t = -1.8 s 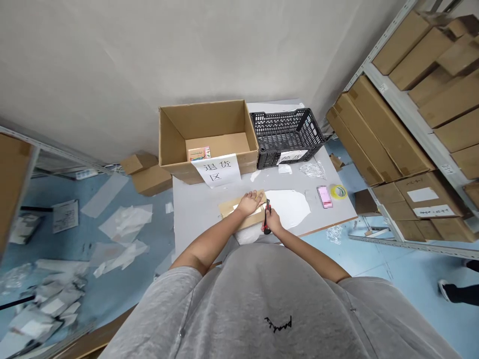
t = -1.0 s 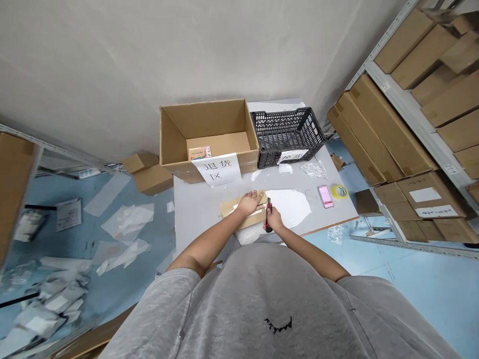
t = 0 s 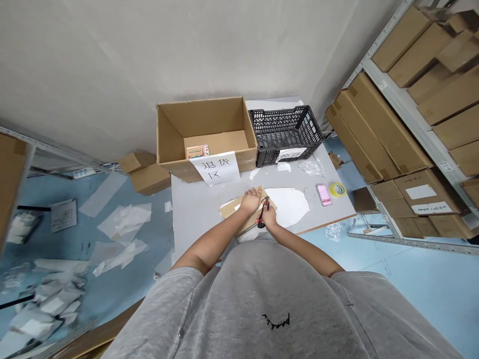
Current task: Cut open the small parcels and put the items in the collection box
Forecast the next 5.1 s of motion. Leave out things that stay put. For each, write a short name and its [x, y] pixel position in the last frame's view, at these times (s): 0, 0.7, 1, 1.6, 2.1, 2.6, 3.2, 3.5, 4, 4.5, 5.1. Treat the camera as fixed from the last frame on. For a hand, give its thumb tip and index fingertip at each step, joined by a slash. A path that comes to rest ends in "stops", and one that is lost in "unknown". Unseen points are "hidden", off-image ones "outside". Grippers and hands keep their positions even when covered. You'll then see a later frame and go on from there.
red and black utility knife: [263, 212] [267, 213] [268, 212] [268, 216] [272, 194] [272, 197] [277, 210] [277, 215] stops
left hand: [263, 197]/[260, 188] [264, 199]/[261, 188] [265, 199]/[263, 189] [266, 200]/[262, 189] [267, 208]/[265, 191] [270, 215]/[265, 205] [268, 209]/[265, 206] stops
right hand: [264, 202]/[261, 206] [268, 202]/[265, 205] [268, 202]/[266, 205] [268, 206]/[266, 210] [261, 199]/[267, 194] [262, 199]/[269, 197] [277, 211]/[273, 204] [276, 212]/[273, 205] stops

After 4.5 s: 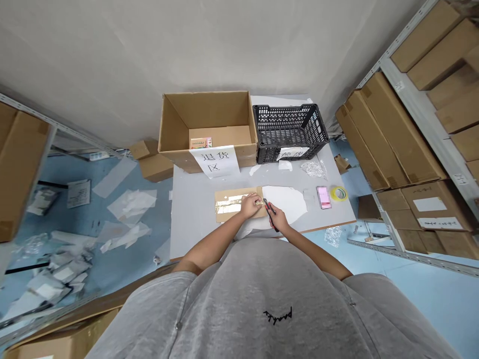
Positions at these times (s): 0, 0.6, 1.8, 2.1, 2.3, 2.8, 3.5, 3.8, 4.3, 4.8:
red and black utility knife: [270, 213] [272, 216] [269, 192] [270, 193] [267, 185] [264, 197] [263, 191] [258, 199] [253, 204] [267, 186]
left hand: [263, 205]/[261, 204] [263, 205]/[262, 205] [265, 205]/[263, 205] [254, 209]/[251, 201] [234, 206]/[219, 201] [240, 195]/[221, 186] [252, 195]/[250, 179] [251, 189]/[250, 178] [250, 186]/[250, 179] [255, 196]/[252, 181]
right hand: [266, 209]/[269, 204] [267, 211]/[269, 205] [261, 194]/[267, 192] [263, 195]/[268, 193] [263, 189]/[265, 186] [259, 199]/[261, 196] [258, 187]/[262, 189] [255, 193]/[255, 197] [249, 194]/[248, 197] [259, 186]/[264, 187]

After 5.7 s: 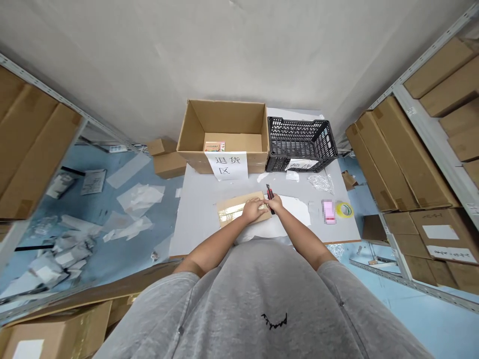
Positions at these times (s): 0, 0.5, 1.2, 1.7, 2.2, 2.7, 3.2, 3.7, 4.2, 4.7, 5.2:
red and black utility knife: [270, 197] [275, 215] [277, 217] [280, 217] [281, 210] [282, 213] [282, 213] [282, 213] [282, 213] hidden hidden
left hand: [268, 210]/[265, 207] [266, 208]/[264, 208] [266, 209]/[264, 209] [266, 208]/[264, 207] [252, 208]/[251, 204] [233, 209]/[217, 202] [242, 203]/[229, 189] [239, 212]/[226, 192] [239, 208]/[223, 189] [215, 205]/[216, 201] [242, 224]/[229, 198]
right hand: [262, 200]/[268, 197] [271, 210]/[272, 212] [272, 212]/[272, 213] [272, 216]/[275, 216] [277, 210]/[277, 204] [263, 204]/[263, 195] [267, 201]/[268, 203] [264, 222]/[263, 202] [260, 209]/[265, 191] [278, 199]/[281, 194] [262, 219]/[269, 196]

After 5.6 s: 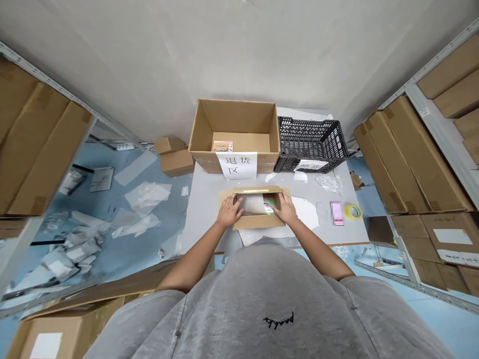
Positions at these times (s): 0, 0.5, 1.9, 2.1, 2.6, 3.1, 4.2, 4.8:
yellow and green packet: [269, 207] [269, 207] [266, 209] [264, 207] [264, 206] [267, 197] [253, 175] [252, 176]
left hand: [243, 209]/[244, 197] [242, 192]/[243, 189] [259, 214]/[262, 209] [259, 211]/[258, 204] [260, 209]/[260, 204] [261, 192]/[261, 184] [247, 180]/[245, 175] [246, 176]/[251, 178]
right hand: [272, 207]/[277, 191] [271, 204]/[274, 188] [274, 210]/[272, 199] [270, 209]/[268, 206] [269, 204]/[265, 199] [268, 195]/[269, 197] [260, 175]/[261, 171] [264, 178]/[262, 172]

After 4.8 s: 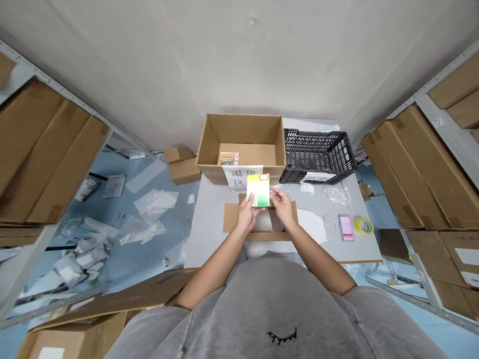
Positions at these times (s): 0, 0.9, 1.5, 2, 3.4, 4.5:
small taped cardboard parcel: [260, 219] [260, 219] [260, 219] hidden [267, 225] [395, 189]
yellow and green packet: [258, 190] [264, 190] [255, 194] [237, 189] [227, 157] [227, 157]
left hand: [252, 192]/[257, 192] [260, 195]/[258, 188] [249, 193]/[251, 193] [225, 186]/[222, 178] [236, 218]/[232, 207] [346, 173]/[343, 168]
right hand: [270, 193]/[268, 187] [269, 199]/[267, 193] [261, 197]/[262, 188] [240, 186]/[243, 179] [278, 221]/[294, 206] unknown

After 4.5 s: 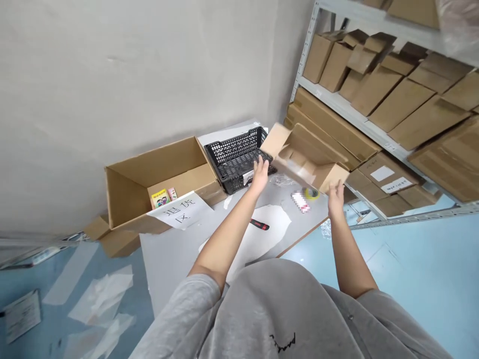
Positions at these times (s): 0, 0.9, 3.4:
left hand: [266, 165]/[264, 161] outside outside

